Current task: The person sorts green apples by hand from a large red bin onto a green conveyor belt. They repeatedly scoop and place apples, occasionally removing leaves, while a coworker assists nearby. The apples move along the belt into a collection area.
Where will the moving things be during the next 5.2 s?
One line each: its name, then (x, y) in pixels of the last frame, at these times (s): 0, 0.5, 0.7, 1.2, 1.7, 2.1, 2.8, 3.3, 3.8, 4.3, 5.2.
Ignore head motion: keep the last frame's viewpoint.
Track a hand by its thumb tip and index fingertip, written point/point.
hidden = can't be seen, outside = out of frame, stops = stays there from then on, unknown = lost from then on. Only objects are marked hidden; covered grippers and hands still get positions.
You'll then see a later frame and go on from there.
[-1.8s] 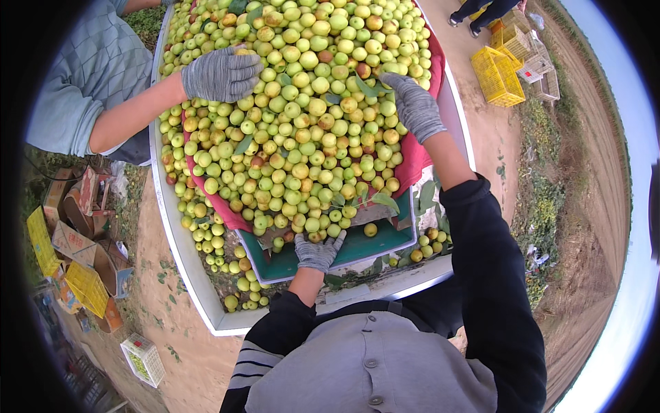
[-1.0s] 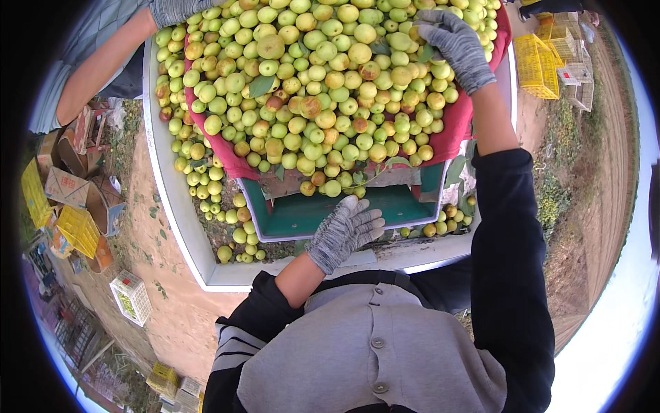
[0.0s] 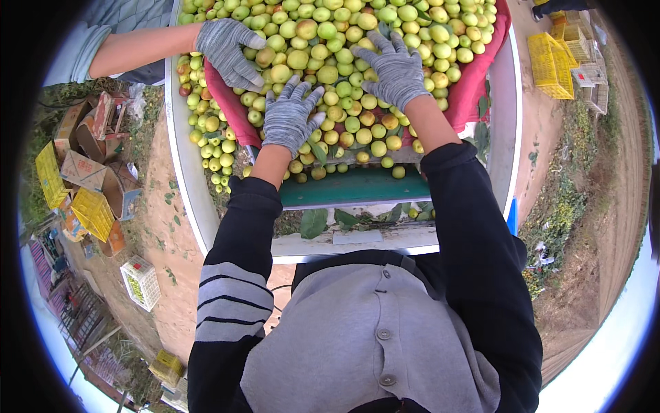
pile of green apples: (340, 72) (341, 89) (344, 87) (353, 87) (347, 81) (347, 72) (343, 81) (344, 67) (341, 69) (334, 65) (340, 74)
left hand: (322, 117)/(321, 88) (297, 155)/(299, 135) (300, 107)/(294, 82) (345, 109)/(350, 79) (316, 145)/(317, 127) (336, 141)/(337, 112) (281, 64)/(263, 38) (356, 115)/(358, 83) (282, 120)/(275, 94) (276, 74)/(260, 39) (325, 161)/(333, 135)
right hand: (369, 84)/(360, 53) (425, 124)/(422, 100) (440, 61)/(434, 42) (400, 105)/(398, 96) (516, 202)/(526, 195) (451, 134)/(460, 104) (446, 67)/(450, 44) (380, 102)/(373, 65) (435, 90)/(438, 74) (336, 64)/(329, 37) (403, 134)/(408, 112)

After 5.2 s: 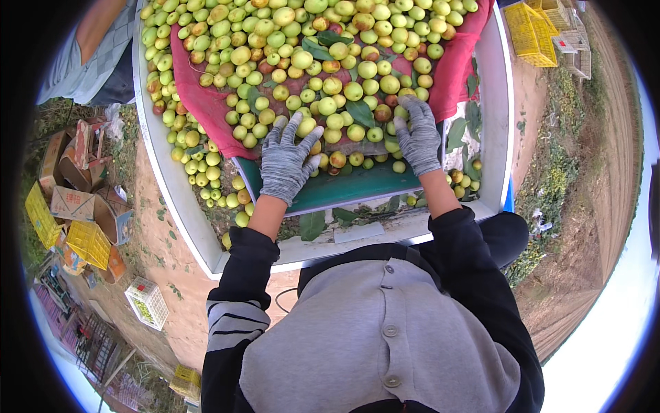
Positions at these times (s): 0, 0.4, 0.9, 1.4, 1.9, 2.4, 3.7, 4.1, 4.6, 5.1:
pile of green apples: (320, 67) (323, 60) (323, 58) (321, 39) (328, 50) (317, 55) (318, 50) (314, 44) (325, 47) (330, 46)
left hand: (315, 159)/(320, 131) (298, 127)/(293, 96) (285, 44)/(274, 17) (319, 133)/(324, 108) (274, 44)/(259, 13) (299, 119)/(297, 91) (286, 89)/(279, 57) (337, 131)/(342, 109) (266, 2)/outside (326, 124)/(321, 103)
right hand: (393, 122)/(396, 99) (388, 105)/(389, 84) (357, 149)/(352, 141) (533, 197)/(537, 199) (400, 99)/(392, 73) (409, 97)/(411, 89) (364, 30)/outside (344, 71)/(332, 49) (399, 54)/(403, 24) (368, 128)/(364, 99)

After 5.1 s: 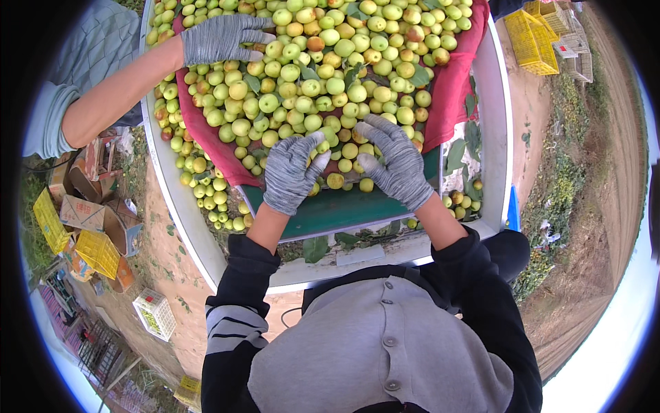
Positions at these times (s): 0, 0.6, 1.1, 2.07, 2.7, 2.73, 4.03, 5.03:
pile of green apples: (325, 77) (321, 90) (315, 94) (314, 84) (314, 84) (314, 84) (321, 96) (318, 94)
left hand: (325, 153)/(319, 133) (318, 131)/(316, 100) (316, 183)/(324, 160) (332, 109)/(336, 98) (366, 166)/(358, 132) (379, 175)/(370, 136) (293, 130)/(280, 96) (272, 117)/(253, 88)
right hand: (365, 156)/(361, 127) (421, 180)/(416, 157) (340, 103)/(339, 76) (344, 111)/(331, 90) (391, 160)/(367, 154) (400, 159)/(379, 152) (353, 102)/(350, 80) (470, 152)/(469, 130)

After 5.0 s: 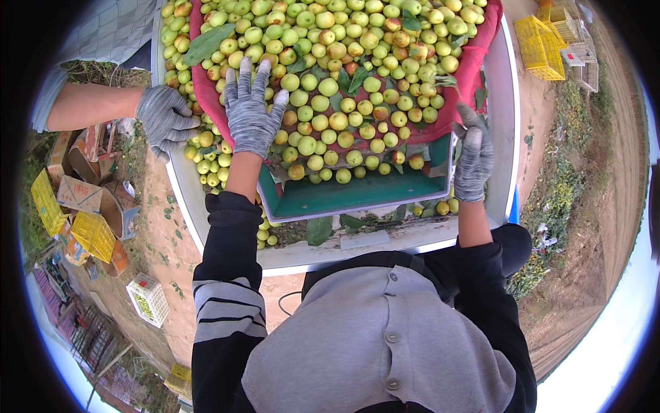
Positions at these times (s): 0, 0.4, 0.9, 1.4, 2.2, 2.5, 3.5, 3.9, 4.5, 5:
pile of green apples: (335, 72) (336, 59) (337, 68) (336, 64) (339, 69) (336, 69) (331, 65) (338, 68) (332, 69) (329, 60)
large green leaf: (208, 43) (208, 43) (208, 43) (208, 43) (208, 43) (208, 43) (208, 43) (245, 52) (302, 187) hidden
left hand: (285, 94)/(269, 64) (285, 90)/(272, 61) (321, 137)/(314, 106) (351, 87)/(355, 60) (296, 61)/(283, 34) (329, 117)/(328, 87) (316, 126)/(304, 98) (261, 65)/(253, 44) (303, 197)/(307, 181) (297, 302)/(288, 284)
right hand: (480, 140)/(479, 120) (463, 65)/(455, 50) (448, 65)/(448, 61) (508, 105)/(511, 90) (379, 24)/(383, 10) (371, 90)/(366, 72) (384, 72)/(367, 37) (421, 80)/(411, 44) (407, 34)/(402, 11) (361, 100)/(358, 77)

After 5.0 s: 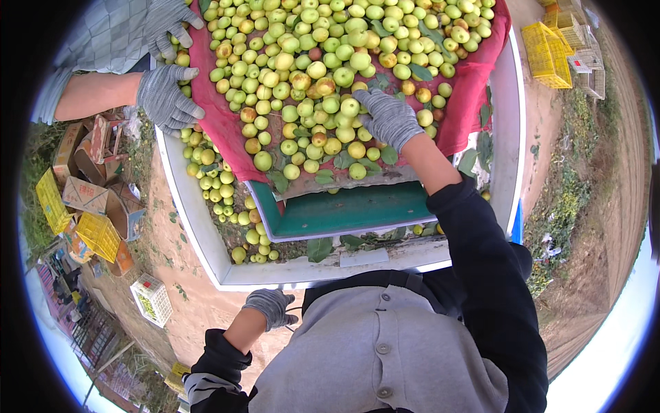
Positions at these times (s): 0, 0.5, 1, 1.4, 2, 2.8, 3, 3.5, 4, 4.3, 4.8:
pile of green apples: (330, 77) (344, 80) (347, 50) (348, 69) (346, 64) (339, 81) (339, 74) (339, 77) (329, 80) (334, 93) (334, 85)
sprig of green leaves: hidden hidden hidden hidden hidden (418, 112) (561, 136) hidden hidden hidden hidden
left hand: (297, 315)/(288, 297) (337, 31)/(328, 7) (369, 112)/(379, 79) (299, 56)/(289, 18) (299, 57)/(304, 35) (336, 96)/(335, 62) (383, 87)/(383, 56) (314, 130)/(313, 100) (292, 132)/(279, 98) (302, 160)/(298, 131) (318, 97)/(302, 63)
right hand: (363, 118)/(360, 94) (536, 254)/(544, 245) (514, 76)/(522, 58) (431, 10)/outside (392, 52)/(399, 21) (424, 149)/(429, 122) (548, 145)/(570, 146) (406, 67)/(417, 31) (368, 128)/(368, 99) (401, 153)/(403, 127) (375, 164)/(372, 137)

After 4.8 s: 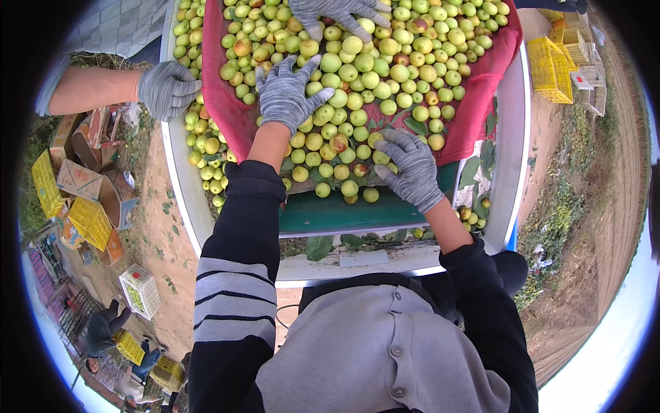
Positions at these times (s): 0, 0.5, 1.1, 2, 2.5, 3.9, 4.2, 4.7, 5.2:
pile of green apples: (351, 83) (347, 80) (345, 80) (347, 88) (350, 70) (358, 23) (357, 51) (354, 57) (378, 45)
left hand: (329, 94)/(316, 59) (341, 159)/(342, 131) (283, 63)/(275, 39) (337, 87)/(344, 72) (385, 170)/(386, 137) (257, 71)/(245, 47) (268, 72)/(254, 46) (272, 78)/(262, 52) (291, 95)/(288, 67)
right hand: (382, 165)/(381, 138) (386, 119)/(385, 100) (379, 84)/(384, 68) (386, 138)/(378, 124) (402, 178)/(389, 148) (378, 122)/(388, 91) (423, 62)/(445, 35) (340, 82)/(342, 58) (369, 110)/(379, 83)

